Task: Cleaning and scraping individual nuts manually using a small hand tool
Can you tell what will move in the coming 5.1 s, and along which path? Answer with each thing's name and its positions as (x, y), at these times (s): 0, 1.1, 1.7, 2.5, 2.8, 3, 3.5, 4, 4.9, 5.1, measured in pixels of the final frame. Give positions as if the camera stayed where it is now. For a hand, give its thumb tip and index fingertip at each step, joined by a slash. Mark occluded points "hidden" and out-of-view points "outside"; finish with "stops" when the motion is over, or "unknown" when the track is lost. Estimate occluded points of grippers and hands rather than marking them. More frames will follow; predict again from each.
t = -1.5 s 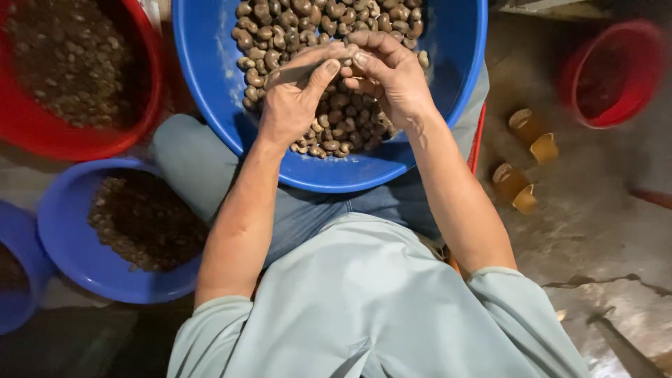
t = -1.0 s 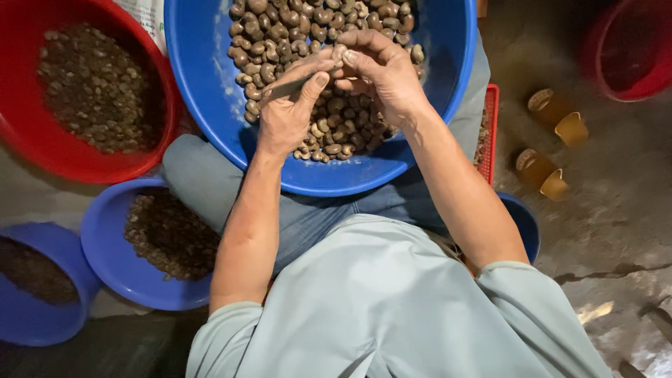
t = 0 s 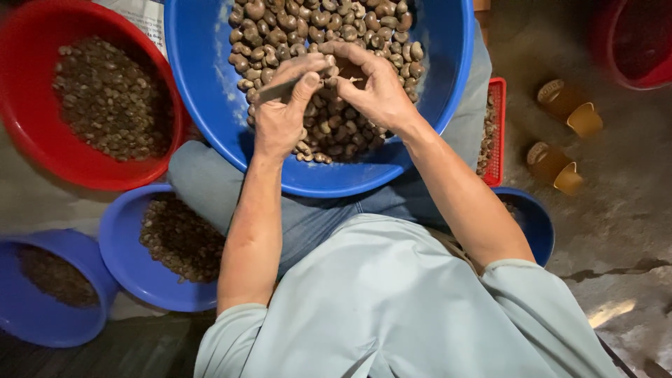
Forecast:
small metal scraping knife: (281, 90) (282, 90) (279, 92) (283, 92) (287, 95) (277, 89) (268, 84) stops
brown cashew nut: (331, 67) (328, 69) (333, 65) (333, 70) (334, 70) (346, 59) hidden hidden hidden hidden
left hand: (313, 75)/(322, 64) (313, 74)/(321, 63) (313, 75)/(320, 62) (321, 77)/(326, 65) (321, 77)/(326, 66) (307, 71)/(312, 59) (296, 70)/(300, 54) (305, 70)/(307, 57) (304, 63)/(305, 53) (297, 66)/(301, 56)
right hand: (343, 82)/(321, 50) (330, 75)/(325, 50) (331, 74)/(328, 52) (331, 79)/(332, 55) (330, 78)/(336, 55) (342, 70)/(351, 53) (518, 154)/(529, 161) (518, 187)/(529, 184) (347, 44)/(347, 37) (330, 39)/(331, 25)

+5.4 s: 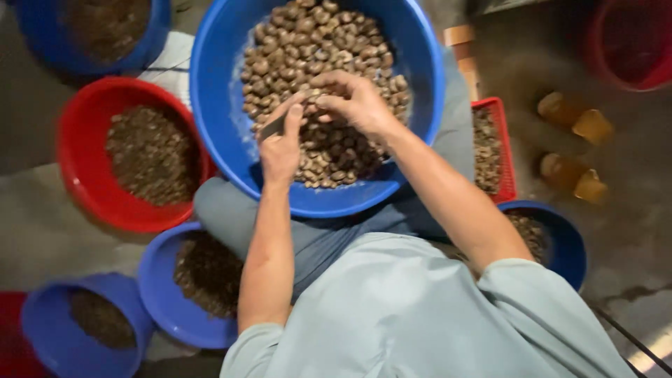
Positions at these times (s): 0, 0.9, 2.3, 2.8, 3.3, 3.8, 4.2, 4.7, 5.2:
brown cashew nut: (313, 96) (313, 105) (317, 95) (436, 74) hidden hidden hidden hidden hidden
right hand: (318, 102)/(313, 84) (317, 108)/(316, 95) (322, 93)/(316, 104) (433, 86)/(433, 82) (521, 216)/(533, 232) (521, 139)/(531, 125) (335, 79)/(336, 72) (324, 82)/(323, 75) (310, 99)/(305, 82)

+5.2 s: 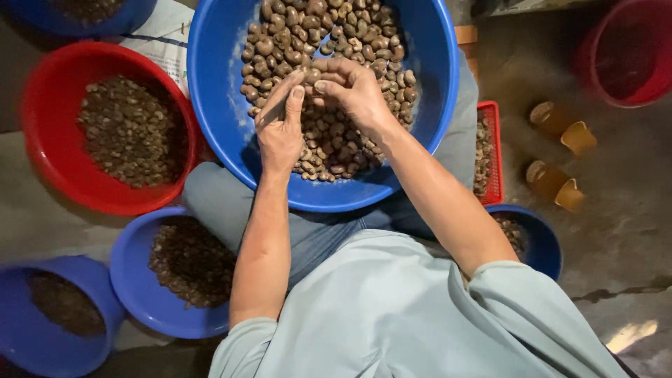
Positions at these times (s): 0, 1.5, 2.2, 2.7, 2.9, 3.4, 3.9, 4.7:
brown cashew nut: (312, 77) (311, 86) (310, 88) (314, 86) (313, 85) (317, 83) (318, 84) (319, 89)
right hand: (315, 84)/(311, 66) (314, 86)/(311, 77) (309, 97)/(309, 76) (310, 97)/(311, 79) (308, 96)/(309, 76) (313, 89)/(313, 73) (316, 92)/(315, 71) (311, 99)/(317, 73)

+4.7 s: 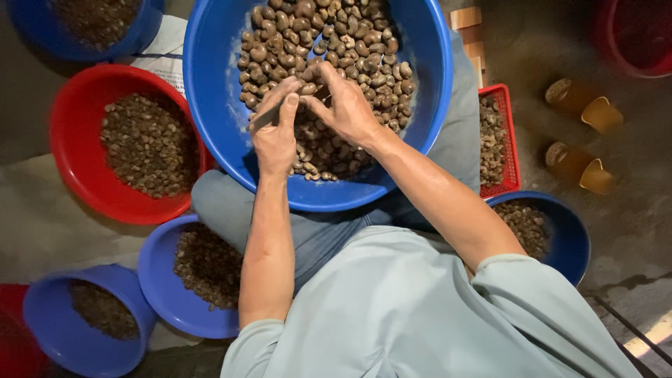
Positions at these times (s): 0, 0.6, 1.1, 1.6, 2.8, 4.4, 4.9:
small metal scraping knife: (270, 114) (267, 113) (257, 109) (264, 110) (266, 107) (270, 114) (228, 110)
brown cashew nut: (308, 89) (306, 87) (361, 70) hidden hidden hidden hidden
left hand: (293, 95)/(296, 85) (290, 97)/(294, 84) (275, 91)/(280, 80) (271, 93)/(286, 84) (274, 89)/(286, 86) (282, 97)/(289, 92) (233, 89)/(247, 78)
right hand: (302, 99)/(305, 73) (298, 95)/(302, 82) (362, 75)/(367, 61) (501, 181)/(512, 185) unknown

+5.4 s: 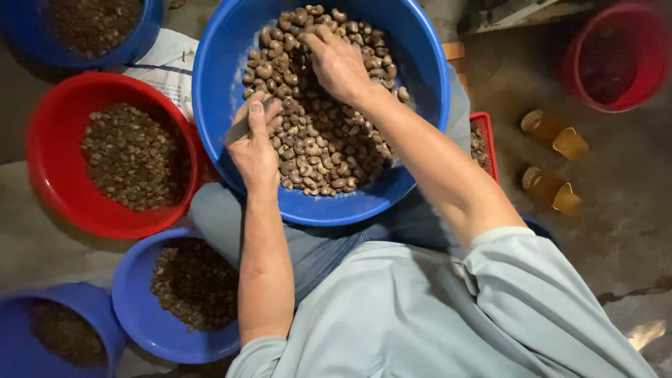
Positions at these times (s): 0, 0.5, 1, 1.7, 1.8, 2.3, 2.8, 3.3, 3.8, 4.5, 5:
small metal scraping knife: (244, 126) (256, 122) (268, 126) (269, 126) (267, 125) (268, 125) (266, 125) (266, 125) (275, 128) stops
left hand: (255, 107)/(263, 97) (271, 108)/(275, 96) (284, 105)/(289, 88) (280, 107)/(289, 93) (281, 107)/(288, 93) (286, 107)/(294, 94) (283, 107)/(291, 96) (283, 105)/(291, 92) (296, 109)/(301, 97) (291, 107)/(297, 94) (287, 107)/(292, 92)
right hand: (321, 55)/(306, 37) (330, 64)/(311, 45) (304, 111)/(300, 98) (310, 100)/(299, 87) (310, 99)/(299, 87) (305, 111)/(303, 86) (306, 111)/(304, 86) (305, 112)/(303, 88) (308, 110)/(305, 83) (311, 105)/(303, 87) (314, 100)/(298, 86)

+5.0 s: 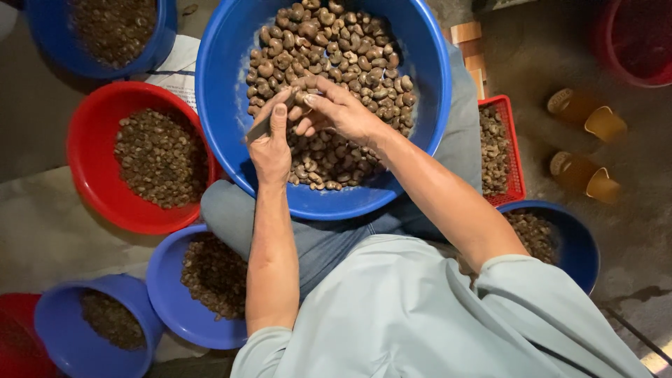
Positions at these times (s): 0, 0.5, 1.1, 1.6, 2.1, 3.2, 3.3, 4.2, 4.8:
small metal scraping knife: (266, 123) (264, 123) (265, 123) (267, 126) (268, 126) (255, 124) (255, 123) (245, 120) (258, 121)
left hand: (279, 105)/(285, 89) (278, 102)/(283, 89) (276, 107)/(284, 92) (276, 106)/(282, 90) (285, 106)/(291, 92) (265, 108)/(275, 96) (264, 107)/(276, 95) (258, 108)/(262, 96) (272, 108)/(276, 96)
right hand: (307, 96)/(292, 83) (304, 103)/(291, 79) (303, 98)/(295, 82) (310, 93)/(293, 86) (309, 97)/(297, 86) (525, 229)/(532, 226) (529, 234)/(539, 228) (300, 87)/(284, 70) (319, 98)/(305, 88)

